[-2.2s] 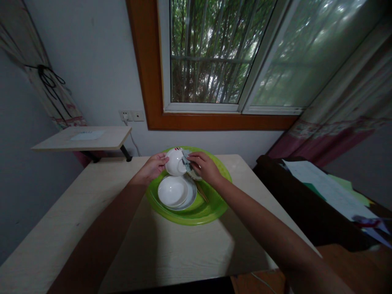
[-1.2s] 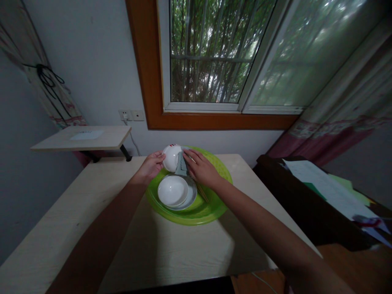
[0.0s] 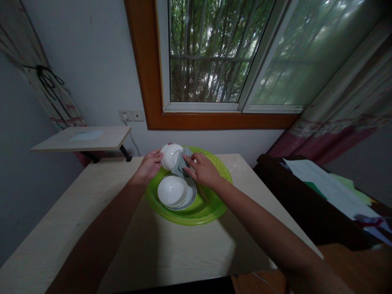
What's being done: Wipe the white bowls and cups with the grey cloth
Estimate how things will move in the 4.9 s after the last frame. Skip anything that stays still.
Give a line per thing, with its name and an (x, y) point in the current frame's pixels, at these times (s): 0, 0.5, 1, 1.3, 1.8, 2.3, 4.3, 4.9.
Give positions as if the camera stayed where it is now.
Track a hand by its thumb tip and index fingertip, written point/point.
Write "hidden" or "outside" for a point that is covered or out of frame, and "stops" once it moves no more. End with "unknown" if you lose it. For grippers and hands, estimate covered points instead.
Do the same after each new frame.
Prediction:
white bowl with red pattern: (172, 157) (173, 158) (176, 163) (175, 164) (179, 160) (177, 164) (174, 161) (174, 161)
grey cloth: (182, 164) (180, 165) (184, 160) (179, 156) (194, 167) (182, 153) (189, 168) (185, 169)
left hand: (166, 155)/(168, 148) (167, 155)/(170, 149) (172, 160)/(174, 153) (174, 162)/(175, 154) (173, 162)/(175, 155) (175, 164)/(176, 158) (169, 156)/(169, 152) unknown
right hand: (185, 171)/(183, 157) (185, 170)/(182, 154) (188, 169)/(182, 154) (186, 170)/(178, 158) (196, 156)/(189, 152) (188, 168)/(180, 156) (191, 161)/(194, 155) (186, 170)/(185, 167)

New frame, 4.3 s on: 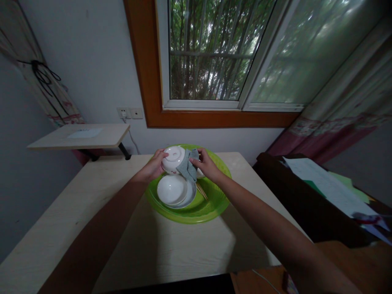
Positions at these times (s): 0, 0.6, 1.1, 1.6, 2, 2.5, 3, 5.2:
white bowl with red pattern: (174, 159) (174, 160) (174, 160) (172, 156) (179, 157) (197, 162) stops
grey cloth: (189, 166) (185, 167) (189, 162) (203, 158) (208, 172) (210, 192) (212, 193) hidden
stack of small white dishes: (171, 189) (171, 189) (171, 189) (171, 189) (171, 189) (171, 189) (171, 189) (173, 159)
right hand: (191, 159)/(194, 153) (186, 168)/(185, 165) (194, 160)/(188, 158) (206, 152)/(203, 148) (208, 162)/(204, 161) (212, 186)/(206, 185) (213, 187)/(208, 186) unknown

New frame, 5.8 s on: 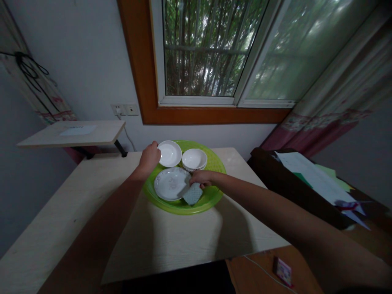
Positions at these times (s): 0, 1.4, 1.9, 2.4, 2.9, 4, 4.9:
grey cloth: (192, 194) (208, 188) (209, 180) (205, 175) (190, 156) (181, 156) (173, 147)
stack of small white dishes: (169, 154) hidden (168, 177) stops
white floral plate: (172, 184) (178, 179) (183, 166) (181, 158) (180, 162) (175, 158) (173, 158)
right hand: (189, 186)/(192, 183) (197, 174)/(204, 178) (202, 163)/(206, 167) (199, 158)/(202, 163) (192, 144)/(194, 138) (178, 159)/(187, 160) (172, 156)/(174, 147)

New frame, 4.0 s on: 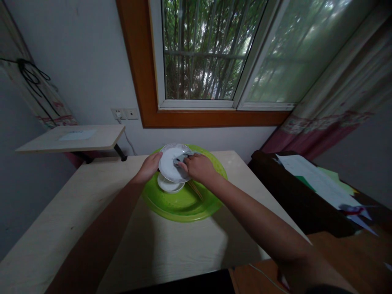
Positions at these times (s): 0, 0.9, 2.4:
grey cloth: (182, 160) (173, 151) (181, 168)
right hand: (179, 164)/(187, 164) (173, 161)/(175, 151) (181, 166)/(185, 169)

